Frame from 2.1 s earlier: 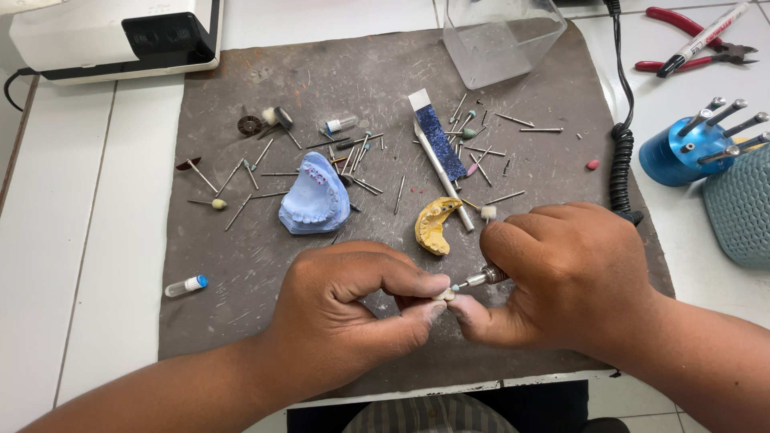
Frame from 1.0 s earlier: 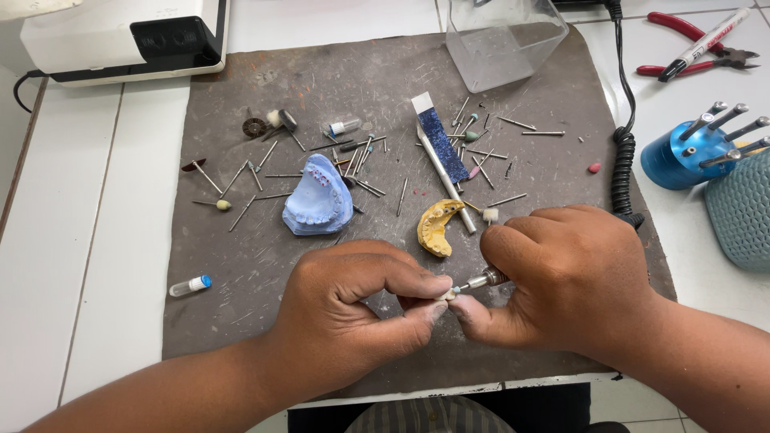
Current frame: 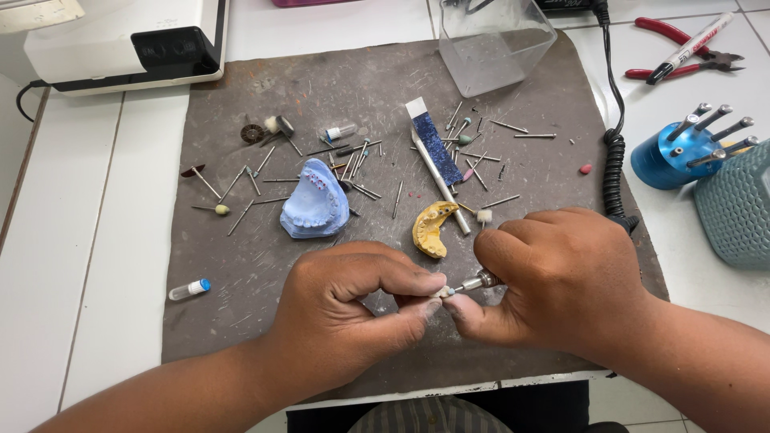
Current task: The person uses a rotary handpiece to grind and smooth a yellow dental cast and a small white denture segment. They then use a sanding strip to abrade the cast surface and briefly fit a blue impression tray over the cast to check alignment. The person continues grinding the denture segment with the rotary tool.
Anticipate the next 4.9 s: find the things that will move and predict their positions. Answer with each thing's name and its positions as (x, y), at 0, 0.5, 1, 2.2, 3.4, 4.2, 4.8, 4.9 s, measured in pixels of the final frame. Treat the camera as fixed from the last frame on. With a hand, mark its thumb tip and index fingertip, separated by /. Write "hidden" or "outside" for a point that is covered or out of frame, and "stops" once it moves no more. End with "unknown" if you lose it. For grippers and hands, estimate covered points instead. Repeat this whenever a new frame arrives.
small white denture segment: (442, 293) (444, 295) (444, 297) (450, 307) stops
rotary handpiece with coiled cord: (486, 279) (487, 277) (485, 279) (489, 286) (487, 286) (490, 286) (490, 290) (489, 294)
left hand: (426, 316)/(436, 287) (426, 319)/(438, 288) (426, 323)/(439, 292) (429, 330)/(435, 307) stops
right hand: (454, 298)/(514, 274) (451, 296)/(514, 276) (453, 298)/(512, 275) (448, 310)/(512, 279) stops

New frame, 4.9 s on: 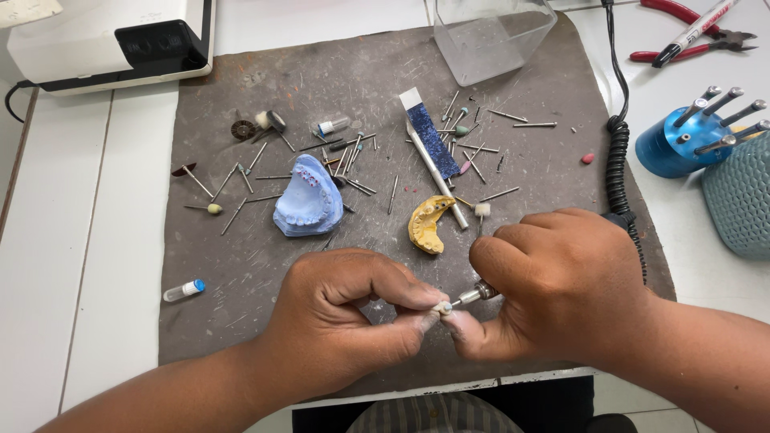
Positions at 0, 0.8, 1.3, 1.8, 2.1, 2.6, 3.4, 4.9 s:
rotary handpiece with coiled cord: (484, 290) (489, 295) (489, 297) (490, 296) (489, 295) (492, 290) (486, 293) (499, 162)
left hand: (419, 330)/(427, 306) (427, 315)/(442, 301) (428, 317)/(439, 302) (427, 315)/(439, 301) (429, 316)/(440, 302) (425, 324)/(435, 305) (424, 330)/(434, 308) (385, 296)/(370, 285)
right hand: (442, 311)/(512, 279) (441, 325)/(522, 292) (445, 324)/(517, 290) (445, 326)/(515, 290) (444, 324)/(513, 287) (443, 320)/(520, 281) (440, 323)/(509, 282) (496, 185)/(495, 152)

